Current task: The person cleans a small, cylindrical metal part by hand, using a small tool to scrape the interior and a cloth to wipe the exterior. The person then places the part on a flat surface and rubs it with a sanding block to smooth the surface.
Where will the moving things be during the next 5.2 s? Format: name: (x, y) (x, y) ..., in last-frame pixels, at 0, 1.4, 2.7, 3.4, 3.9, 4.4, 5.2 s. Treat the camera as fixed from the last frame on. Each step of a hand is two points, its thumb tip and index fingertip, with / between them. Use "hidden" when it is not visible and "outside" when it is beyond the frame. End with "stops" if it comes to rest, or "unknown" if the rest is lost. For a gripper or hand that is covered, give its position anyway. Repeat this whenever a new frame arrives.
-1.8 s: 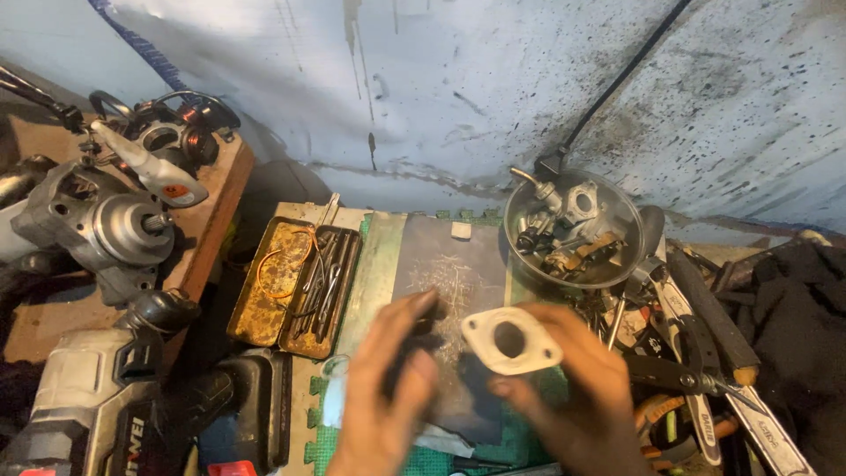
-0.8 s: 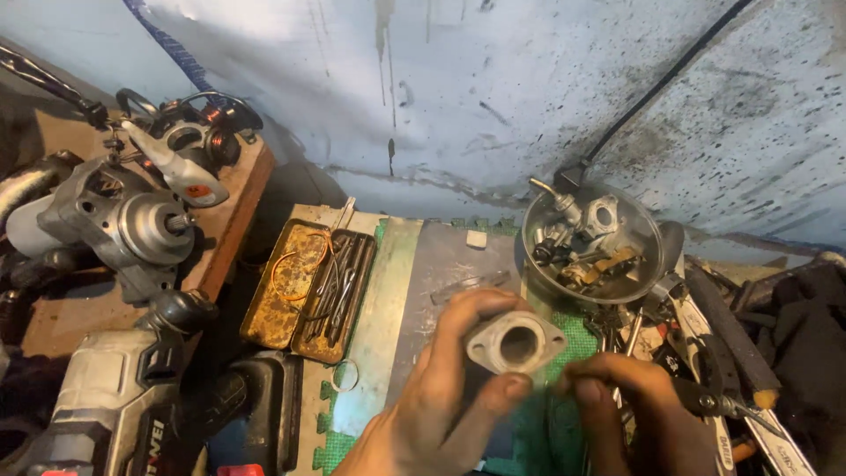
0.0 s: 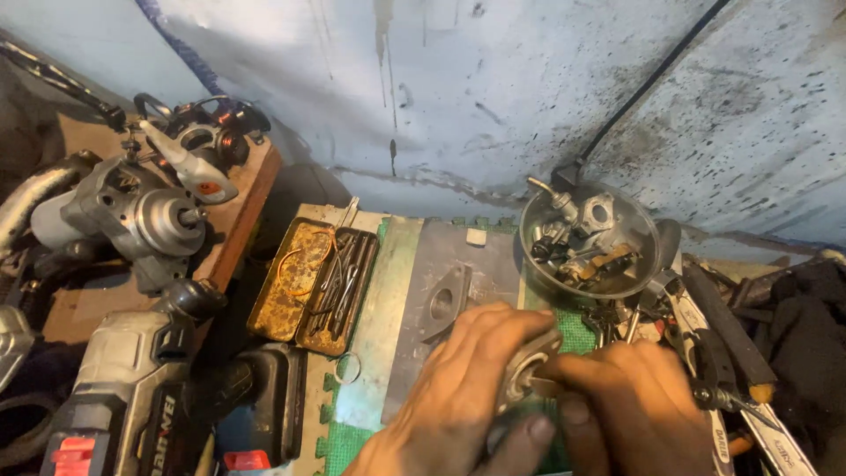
curved metal intake pipe with oval flanges: (518, 366) (505, 347) (481, 340) (497, 317) (485, 356) (484, 380) (486, 386)
thin flat metal scraper blade: (543, 386) (514, 360) (542, 353) (561, 352) (558, 344) (521, 353) (527, 378)
left hand: (549, 407)/(545, 317) (513, 380)/(509, 305) (515, 362)/(479, 295) (483, 349)/(484, 280) (521, 399)/(509, 298) (507, 385)/(508, 329) (514, 375)/(493, 320)
right hand: (566, 389)/(564, 365) (535, 365)/(526, 350) (568, 335)/(545, 335) (577, 375)/(575, 337) (566, 364)/(560, 340) (534, 358)/(539, 342) (551, 383)/(557, 367)

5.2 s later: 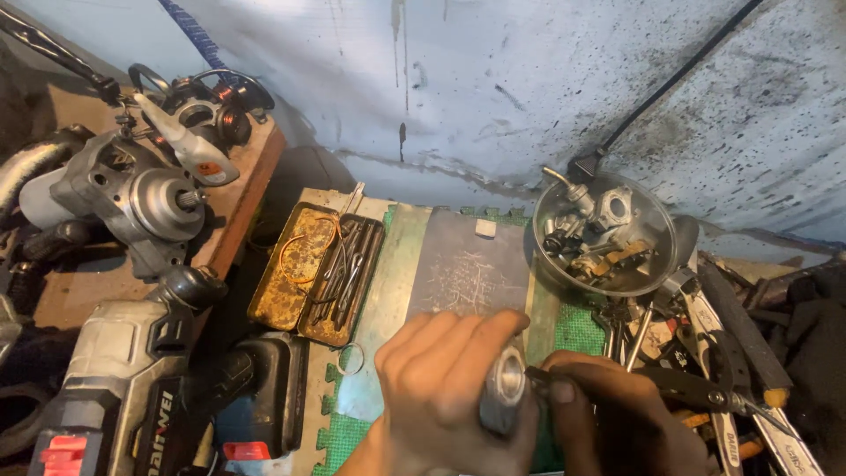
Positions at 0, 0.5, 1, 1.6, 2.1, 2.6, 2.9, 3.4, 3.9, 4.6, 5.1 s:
curved metal intake pipe with oval flanges: (504, 387) (499, 396) (498, 389) (500, 403) (504, 408) (507, 386) (517, 369) (524, 377) (507, 366) (509, 369) (522, 383)
thin flat metal scraper blade: (539, 377) (528, 366) (537, 378) hidden hidden (540, 392) (533, 390) (532, 388) (530, 386) (548, 396) (548, 374)
left hand: (532, 377)/(513, 318) (518, 436)/(514, 345) (523, 401)/(527, 340) (518, 458)/(531, 392) (522, 464)/(535, 405) (528, 408)/(536, 343) (541, 402)/(541, 320) (540, 392)/(541, 329) (535, 392)/(523, 324) (543, 402)/(519, 325) (545, 416)/(529, 336)
right hand: (565, 383)/(572, 366) (546, 377)/(547, 362) (564, 387)/(564, 365) (551, 406)/(539, 386) (560, 433)/(536, 401) (557, 408)/(558, 385) (563, 403)/(551, 379) (548, 357)/(549, 344) (548, 401)/(544, 388) (560, 416)/(564, 388) (555, 384)/(571, 366)

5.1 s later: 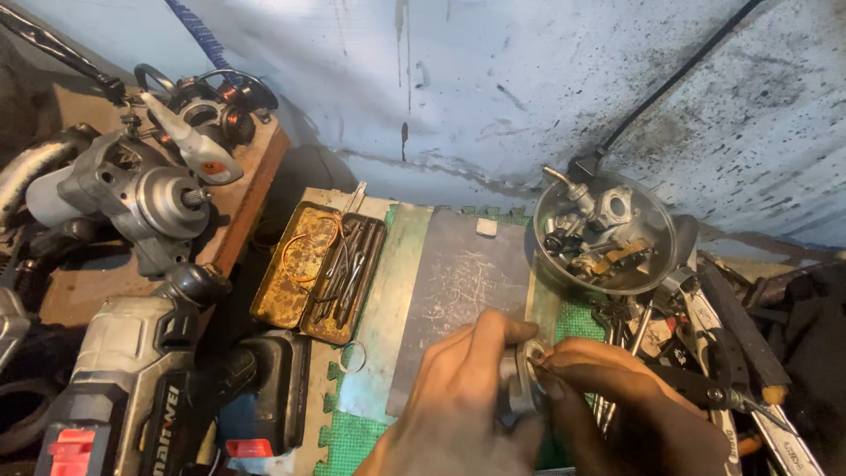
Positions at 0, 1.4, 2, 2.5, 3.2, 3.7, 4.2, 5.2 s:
curved metal intake pipe with oval flanges: (521, 381) (520, 362) (516, 368) (500, 374) (499, 393) (515, 387) (504, 397) (516, 396)
thin flat metal scraper blade: (546, 372) (575, 406) (554, 377) (535, 373) (528, 371) (544, 371) (531, 375) hidden
left hand: (543, 414)/(528, 334) (535, 419)/(526, 291) (540, 394)/(517, 302) (536, 384)/(518, 321) (533, 404)/(506, 338) (545, 406)/(540, 347) (534, 444)/(539, 398) (540, 379)/(531, 338)
right hand: (553, 382)/(569, 364) (585, 407)/(589, 394) (567, 388)/(576, 371) (553, 378)/(549, 364) (544, 382)/(545, 367) (564, 382)/(560, 366) (550, 394)/(547, 377) (561, 417)/(567, 390)

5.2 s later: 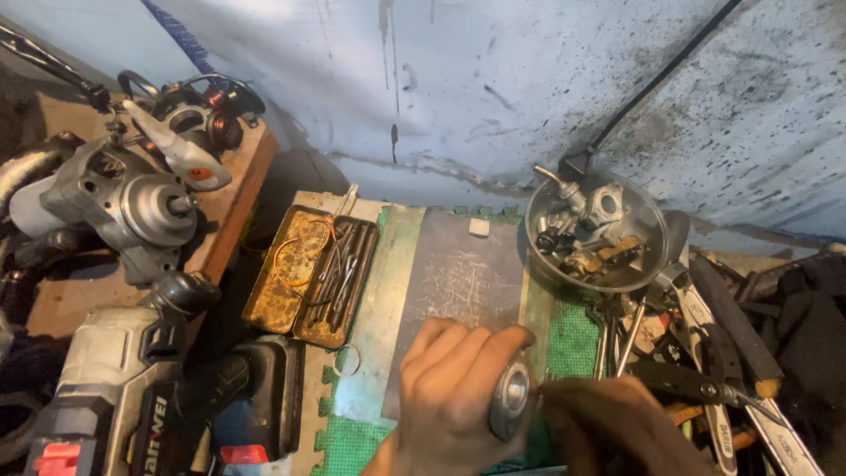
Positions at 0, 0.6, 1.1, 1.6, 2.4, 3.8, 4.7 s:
curved metal intake pipe with oval flanges: (510, 395) (494, 357) (493, 369) (486, 369) (479, 385) (480, 369) (472, 350)
thin flat metal scraper blade: hidden (539, 379) (530, 392) (522, 375) (519, 383) (518, 380) (562, 360)
left hand: (534, 378)/(525, 337) (513, 389)/(462, 307) (531, 411)/(495, 332) (513, 388)/(488, 335) (508, 407)/(493, 346) (507, 387)/(482, 332) (505, 395)/(471, 305)
right hand: (558, 415)/(563, 389) (565, 417)/(563, 390) (550, 407)/(561, 403) (557, 402)/(547, 374) (544, 414)/(544, 386) (551, 436)/(553, 390) (578, 373)/(575, 354)

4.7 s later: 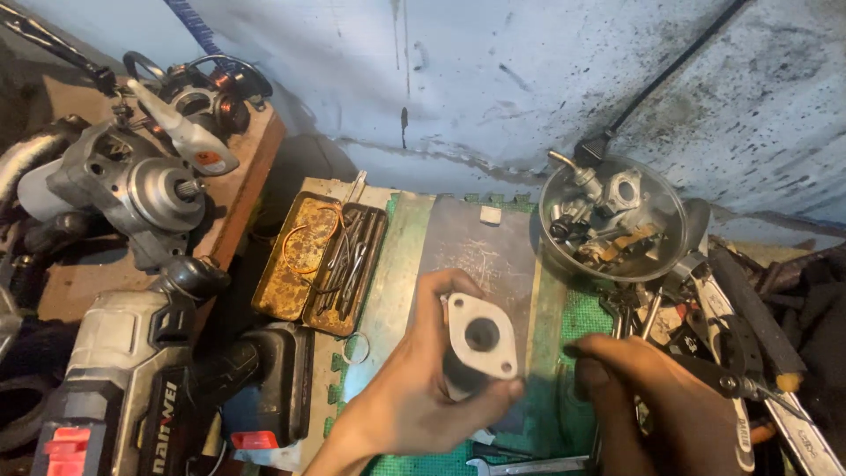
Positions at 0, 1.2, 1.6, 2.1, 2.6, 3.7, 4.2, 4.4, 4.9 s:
curved metal intake pipe with oval flanges: (478, 341) (490, 355) (496, 344) (503, 358) (507, 371) (503, 359) (512, 387) (510, 403) (496, 423)
thin flat metal scraper blade: (572, 352) (553, 343) (542, 354) (539, 353) (537, 353) (546, 342) (537, 364) (531, 370) (522, 384)
left hand: (513, 388)/(477, 295) (532, 390)/(514, 322) (512, 387)/(508, 290) (530, 430)/(508, 281) (533, 448)/(506, 302) (517, 408)/(518, 323) (504, 415)/(524, 352) (486, 393)/(509, 352) (487, 355)/(515, 408)
right hand: (589, 365)/(586, 346) (573, 364)/(578, 340) (560, 381)/(561, 353) (553, 375)/(553, 337) (548, 377)/(549, 370) (559, 364)/(561, 336) (557, 393)/(553, 372) (550, 396)/(545, 380) (544, 410)/(531, 375)

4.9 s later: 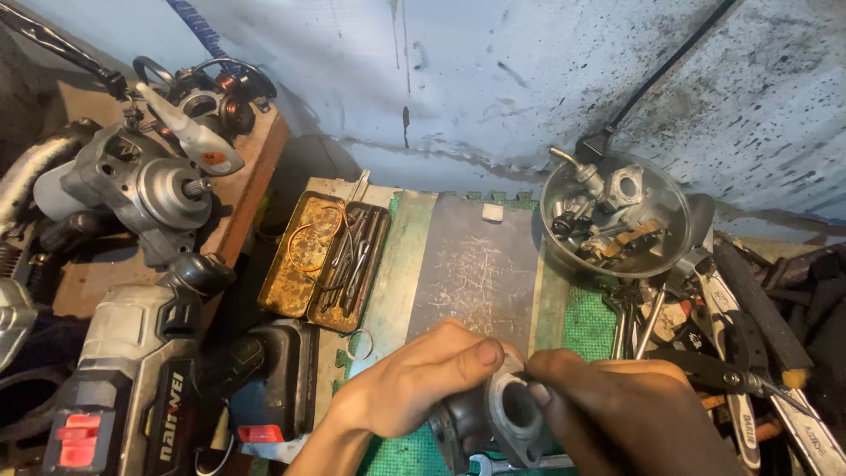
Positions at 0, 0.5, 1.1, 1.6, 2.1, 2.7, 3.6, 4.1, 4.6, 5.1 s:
curved metal intake pipe with oval flanges: (500, 414) (498, 433) (505, 359) (508, 369) (508, 366) (518, 369) (492, 340) (515, 358) stops
thin flat metal scraper blade: (526, 378) (536, 382) (549, 388) (531, 395) (529, 379) (545, 364) (550, 369) (539, 380) (538, 383) (534, 388)
left hand: (491, 347)/(519, 400) (499, 359)/(493, 421) (498, 428)/(520, 324) (531, 417)/(520, 357) (510, 413)/(507, 331) (537, 415)/(516, 346) (520, 372)/(497, 290) (529, 418)/(526, 322) (527, 412)/(516, 327) (532, 417)/(520, 331)
right hand: (548, 403)/(536, 369) (569, 439)/(533, 397) (578, 396)/(584, 365) (564, 424)/(555, 378) (555, 412)/(551, 362) (564, 394)/(569, 351) (584, 378)/(576, 357) (568, 395)/(555, 364) (568, 410)/(553, 382) (568, 417)/(554, 385)

